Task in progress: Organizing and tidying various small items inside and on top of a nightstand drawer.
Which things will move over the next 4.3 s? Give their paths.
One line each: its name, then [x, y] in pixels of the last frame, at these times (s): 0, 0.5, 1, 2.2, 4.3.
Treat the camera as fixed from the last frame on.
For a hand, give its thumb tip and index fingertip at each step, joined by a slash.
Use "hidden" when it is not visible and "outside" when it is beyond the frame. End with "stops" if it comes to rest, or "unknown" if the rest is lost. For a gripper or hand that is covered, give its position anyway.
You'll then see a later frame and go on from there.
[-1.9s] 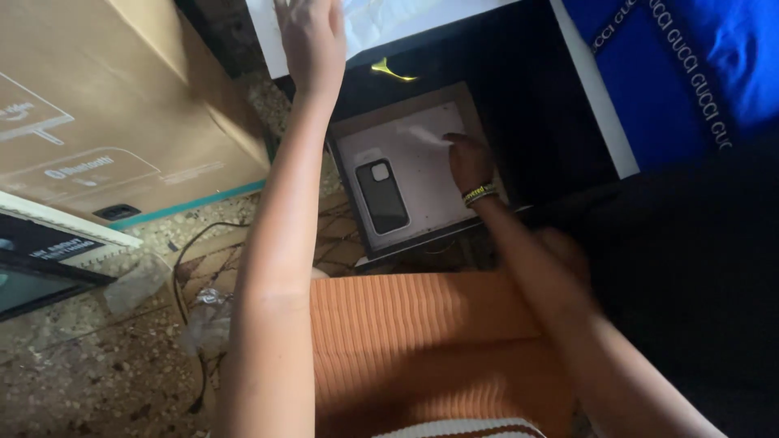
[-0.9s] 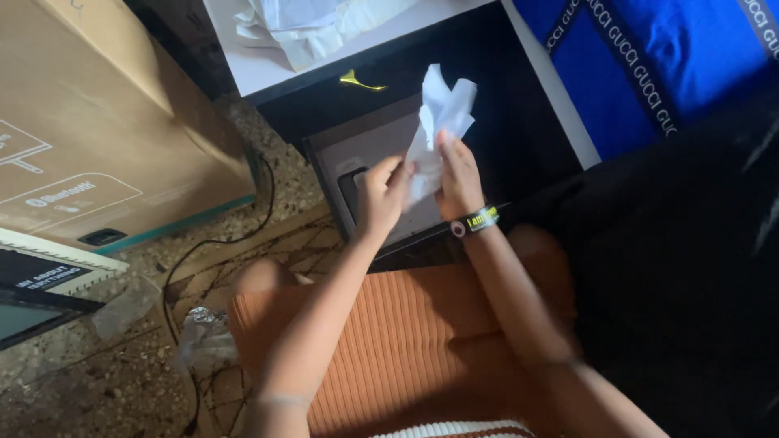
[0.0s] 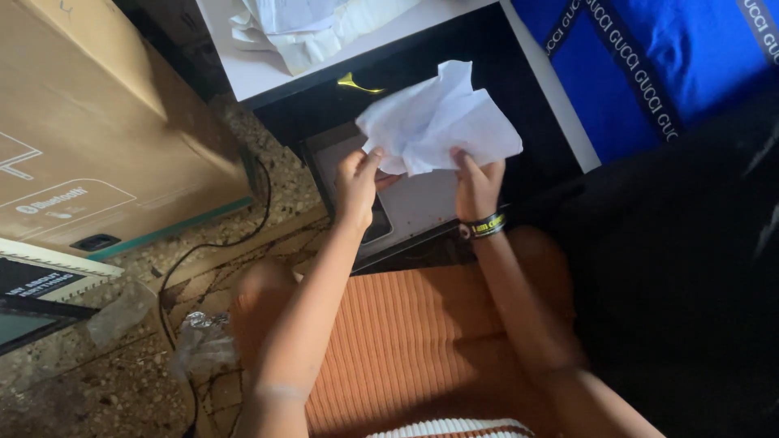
white fabric piece: [438, 125] [422, 116] [449, 144] [430, 116] hidden
left hand: [379, 151]/[382, 146] [330, 133]/[335, 129] [296, 115]/[293, 111] [430, 160]/[413, 146] unknown
right hand: [446, 149]/[466, 126] [489, 128]/[507, 120] [539, 106]/[549, 109] [457, 149]/[462, 143] unknown

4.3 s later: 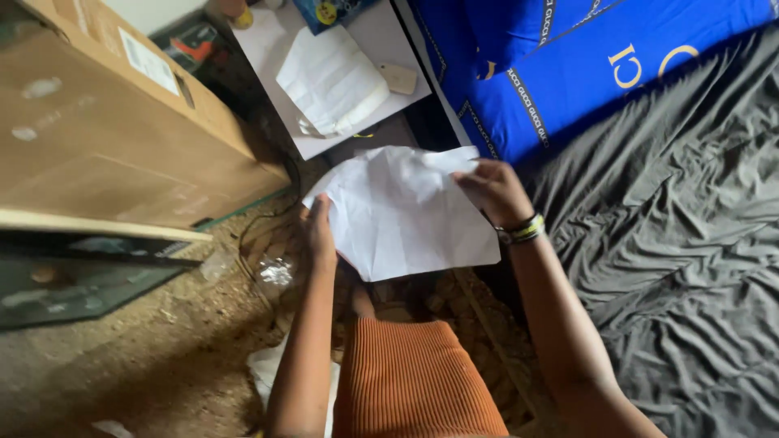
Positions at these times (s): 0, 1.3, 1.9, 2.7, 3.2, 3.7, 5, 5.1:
white fabric piece: [404, 213] [362, 171] [349, 169] [335, 164] [350, 172] [365, 177] hidden hidden
rounded white fabric piece: [331, 79] [331, 79] [331, 79] [395, 123] [410, 161] [411, 172] [357, 209] [352, 217]
left hand: [329, 195]/[331, 202] [316, 145]/[318, 158] [319, 170]/[318, 183] [313, 154]/[314, 169] [357, 114]/[364, 122] [375, 118]/[368, 116] [300, 183]/[306, 195] [303, 188]/[308, 203]
right hand: [452, 180]/[454, 177] [391, 150]/[388, 129] [357, 89]/[365, 83] [413, 79]/[406, 52] [400, 91]/[415, 93] [393, 112]/[415, 110] [349, 103]/[353, 98] [307, 103]/[327, 100]

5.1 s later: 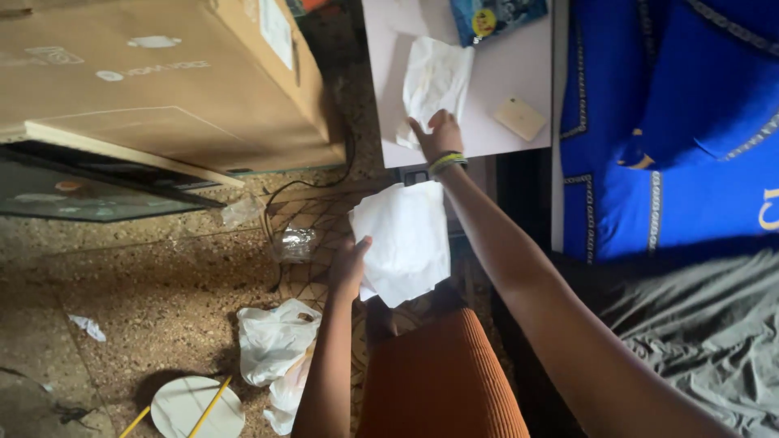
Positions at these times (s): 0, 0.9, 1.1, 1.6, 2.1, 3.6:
rounded white fabric piece: [402, 241] [451, 234] [471, 240] [465, 215] [442, 218] hidden
wrinkled off-white fabric piece: [436, 88] [520, 125] [538, 209] [553, 163] [516, 217] [417, 216]
small white fabric piece: hidden hidden [673, 185] [673, 185] [673, 185] [516, 91]
left hand: [378, 232]/[374, 239] [418, 221]/[405, 216] [443, 215]/[430, 211] [432, 213]/[414, 207] [458, 232]/[435, 220] [377, 230]/[365, 230]
right hand: [413, 120]/[435, 124] [573, 184]/[592, 161] [585, 213]/[576, 196] [534, 214]/[558, 210] [478, 287]/[479, 265] [507, 132]/[512, 123]

